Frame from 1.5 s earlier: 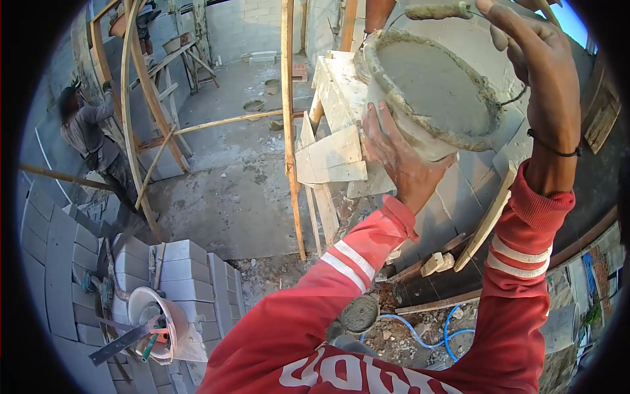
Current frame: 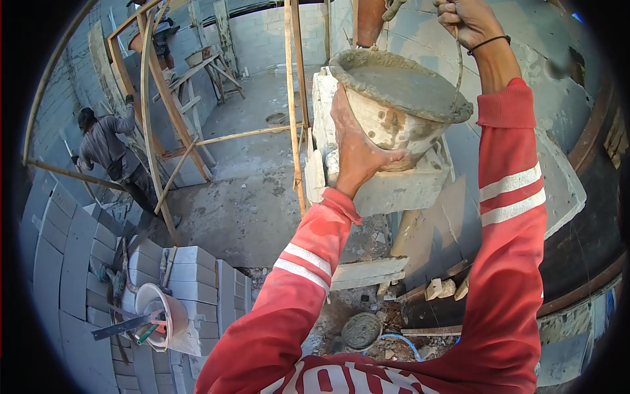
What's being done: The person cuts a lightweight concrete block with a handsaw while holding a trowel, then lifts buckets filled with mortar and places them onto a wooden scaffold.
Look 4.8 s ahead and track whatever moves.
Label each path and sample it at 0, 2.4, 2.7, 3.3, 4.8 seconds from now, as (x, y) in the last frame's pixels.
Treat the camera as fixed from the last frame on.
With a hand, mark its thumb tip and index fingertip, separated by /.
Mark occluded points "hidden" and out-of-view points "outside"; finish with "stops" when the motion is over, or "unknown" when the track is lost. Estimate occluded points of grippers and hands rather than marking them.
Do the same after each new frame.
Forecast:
pinkish bucket of mortar: (361, 331) (361, 331) (361, 331) (361, 331) (456, 270)
left hand: (407, 152)/(339, 83) (287, 367)/(292, 361) (328, 384)/(329, 376) outside/(311, 393) (436, 348)/(371, 297)
right hand: outside outside outside (423, 376)/(427, 375) (602, 129)/(590, 142)

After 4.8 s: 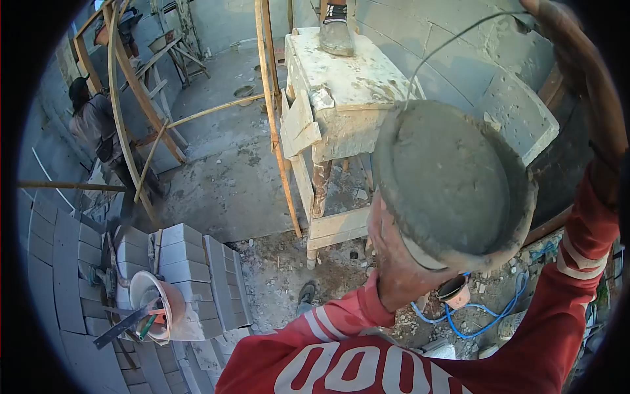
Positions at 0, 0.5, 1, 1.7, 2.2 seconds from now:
pinkish bucket of mortar: (448, 197) (399, 63) (393, 58) (382, 51) hidden
left hand: (453, 254)/(387, 194) (387, 80)/(328, 30) unknown
right hand: (544, 27)/(541, 41) outside unknown

